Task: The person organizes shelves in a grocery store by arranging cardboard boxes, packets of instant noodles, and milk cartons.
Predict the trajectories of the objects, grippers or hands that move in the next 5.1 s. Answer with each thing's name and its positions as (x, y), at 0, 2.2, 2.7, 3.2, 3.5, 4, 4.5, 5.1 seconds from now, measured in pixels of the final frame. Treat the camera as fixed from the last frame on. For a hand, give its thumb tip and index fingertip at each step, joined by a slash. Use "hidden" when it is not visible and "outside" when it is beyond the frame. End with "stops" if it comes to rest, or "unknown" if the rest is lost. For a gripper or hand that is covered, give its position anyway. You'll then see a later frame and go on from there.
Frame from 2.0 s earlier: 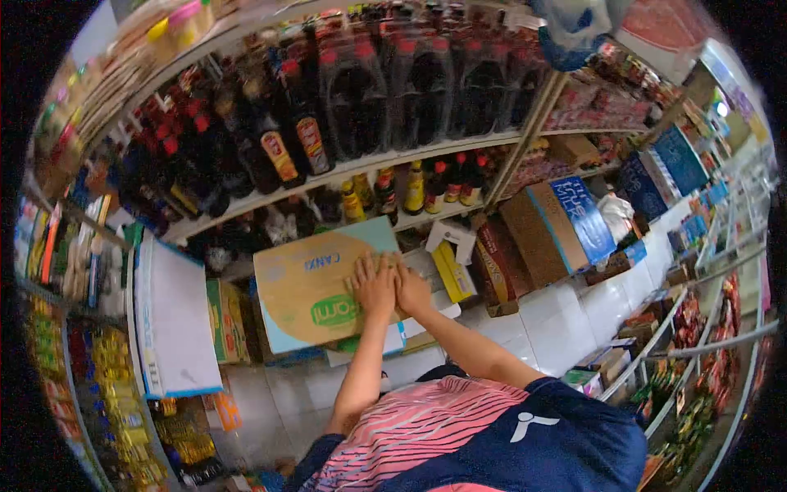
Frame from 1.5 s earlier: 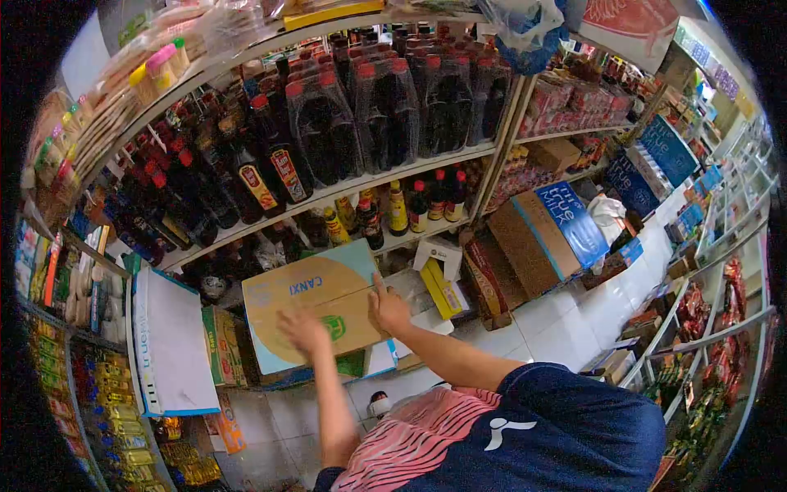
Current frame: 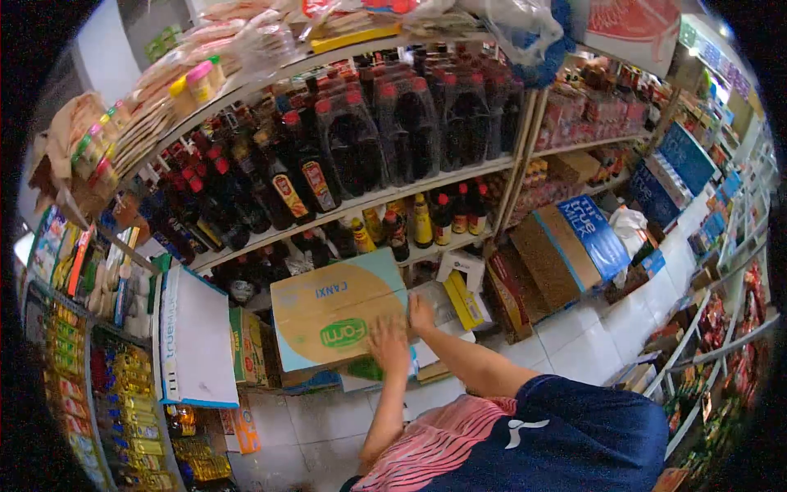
olive-green cleaning cloth: (385, 327) (350, 417) (366, 414) (377, 411) (371, 407) (325, 405) (337, 300) (332, 294)
left hand: (402, 334)/(390, 316) (389, 436)/(389, 437) (374, 416)/(374, 418) (393, 408)/(389, 405) (394, 421)/(391, 415) (323, 425)/(324, 410) (289, 369)/(275, 347) (302, 358)/(296, 345)
right hand: (415, 292)/(413, 298) (347, 353)/(332, 332) (388, 330)/(385, 301) (378, 330)/(371, 304) (351, 353)/(333, 336) (314, 405)/(313, 394) (328, 313)/(335, 298) (319, 298)/(330, 289)

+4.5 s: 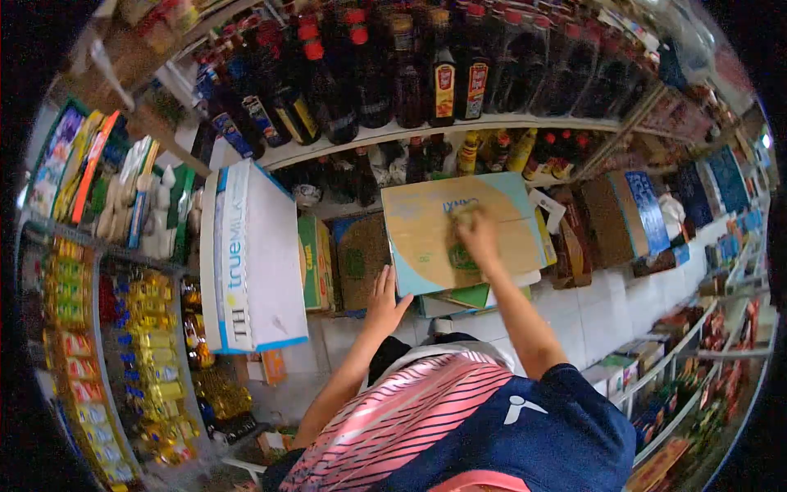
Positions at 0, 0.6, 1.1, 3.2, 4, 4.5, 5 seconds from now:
olive-green cleaning cloth: (464, 218) (470, 211) (521, 183) (423, 245) (387, 258) (379, 264) (452, 338)
left hand: (411, 295)/(393, 268) (414, 282)/(396, 265) (411, 283)/(394, 267) (415, 257)/(422, 242) (389, 249)/(383, 243) (389, 258)/(385, 253) (488, 337)/(483, 338)
right hand: (456, 231)/(465, 215) (452, 213)/(465, 204) (505, 183)/(514, 177) (427, 230)/(435, 218) (427, 240)/(443, 225) (428, 243)/(444, 229) (528, 332)/(521, 327)

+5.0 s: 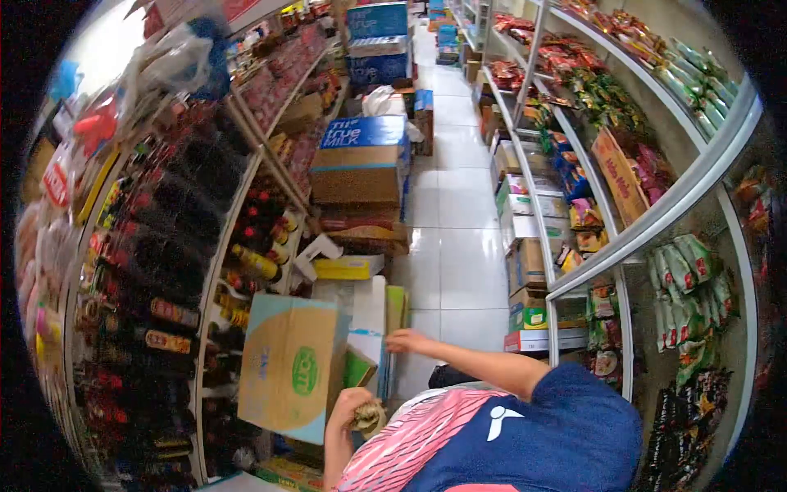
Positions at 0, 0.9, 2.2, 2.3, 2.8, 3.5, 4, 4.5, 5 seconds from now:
olive-green cleaning cloth: (368, 418) (401, 319) (457, 51) (449, 52) (444, 62) (459, 48) (467, 40) (481, 44) hidden
left hand: (366, 398)/(368, 400) (433, 306)/(431, 316) (463, 51)/(470, 52) (457, 51)/(463, 53) (453, 61)/(454, 65) (453, 58)/(454, 63) (469, 44)/(467, 46) (492, 45)/(491, 46) (515, 42)/(517, 40)
right hand: (394, 341)/(389, 344) (541, 339)/(538, 345) (493, 113)/(491, 120) (492, 104)/(490, 111) (482, 76)/(479, 84) (474, 69)/(474, 74) (461, 55)/(460, 60) (504, 76)/(502, 79) (562, 98)/(567, 102)

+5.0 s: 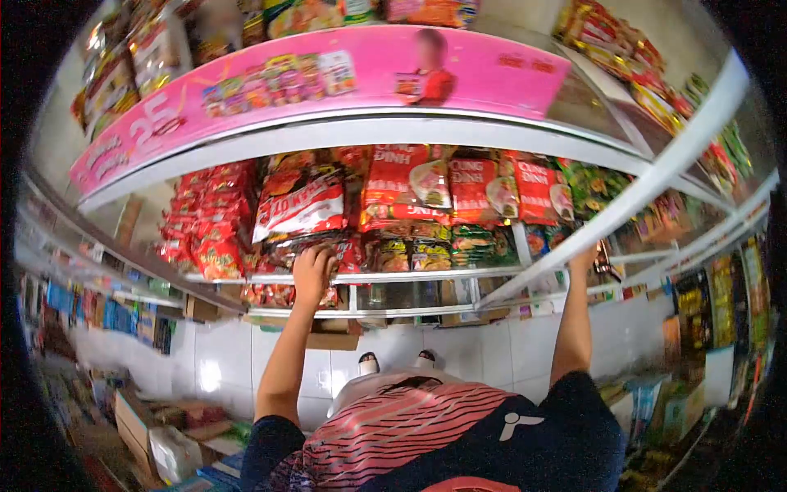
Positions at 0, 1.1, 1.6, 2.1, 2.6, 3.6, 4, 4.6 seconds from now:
olive-green cleaning cloth: hidden (397, 260) (408, 261) (390, 258) (486, 257) (493, 254) (434, 254) (359, 259)
left hand: (334, 260)/(329, 251) (353, 313)/(351, 301) (309, 426)/(311, 426) (311, 411)/(313, 412) (448, 410)/(455, 409) (424, 417)/(429, 418) (419, 423)/(423, 424) (318, 291)/(315, 270)
right hand: (575, 239)/(581, 234) (396, 271)/(399, 254) (408, 266)/(410, 258) (392, 271)/(391, 261) (480, 262)/(487, 252) (483, 257)/(492, 246) (432, 261)/(437, 249) (363, 266)/(363, 251)

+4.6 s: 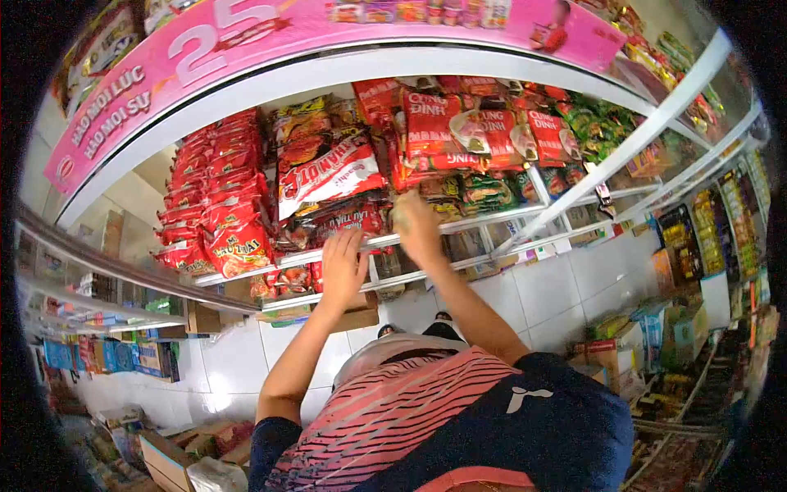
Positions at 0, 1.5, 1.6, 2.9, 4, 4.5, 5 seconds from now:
olive-green cleaning cloth: (403, 216) (359, 225) (340, 206) (106, 183) outside hidden outside
left hand: (369, 256)/(363, 235) (359, 237)/(344, 224) (343, 219)/(322, 196) (116, 201)/(103, 167) outside outside outside
right hand: (408, 223)/(407, 207) (645, 119)/(641, 104) (643, 70)/(640, 48) (647, 145)/(627, 103) outside unknown

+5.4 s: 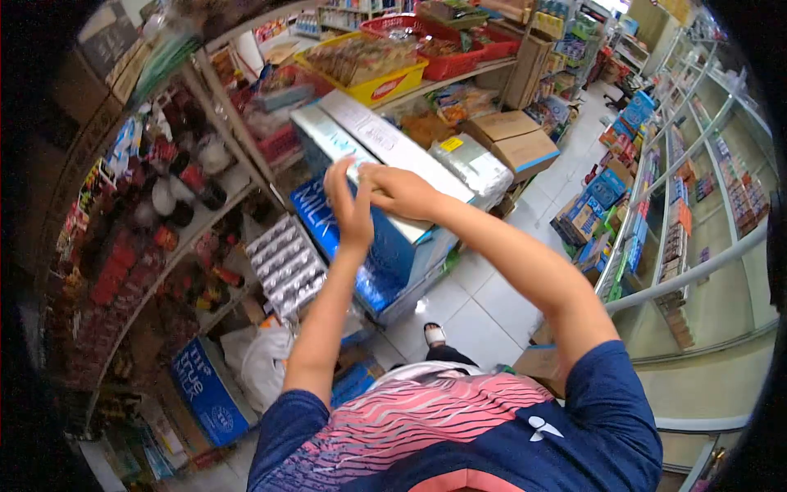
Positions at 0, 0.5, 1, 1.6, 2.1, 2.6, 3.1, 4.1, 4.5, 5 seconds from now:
olive-green cleaning cloth: (365, 169) (437, 247) (455, 231) (460, 195) (429, 182) (395, 174) (354, 137) (454, 240) (478, 162) (382, 240)
white and blue TH true Milk box: (379, 182) (378, 184) (379, 177) (388, 176) (384, 171) (378, 170) (368, 172) (375, 166) (382, 155) (364, 170)
left hand: (369, 183)/(357, 161) (422, 169)/(410, 141) (420, 170)/(409, 144) (448, 210)/(430, 171) (454, 190)/(409, 167) (448, 182)/(400, 167) (447, 187)/(399, 170) (445, 184)/(407, 159) (455, 200)/(428, 165) (391, 246)/(370, 232)
right hand: (368, 199)/(363, 179) (419, 250)/(442, 232) (445, 238)/(470, 218) (462, 196)/(452, 182) (431, 186)/(420, 169) (395, 174)/(386, 165) (355, 142)/(354, 133) (454, 242)/(446, 237) (484, 176)/(483, 155) (390, 200)/(382, 190)

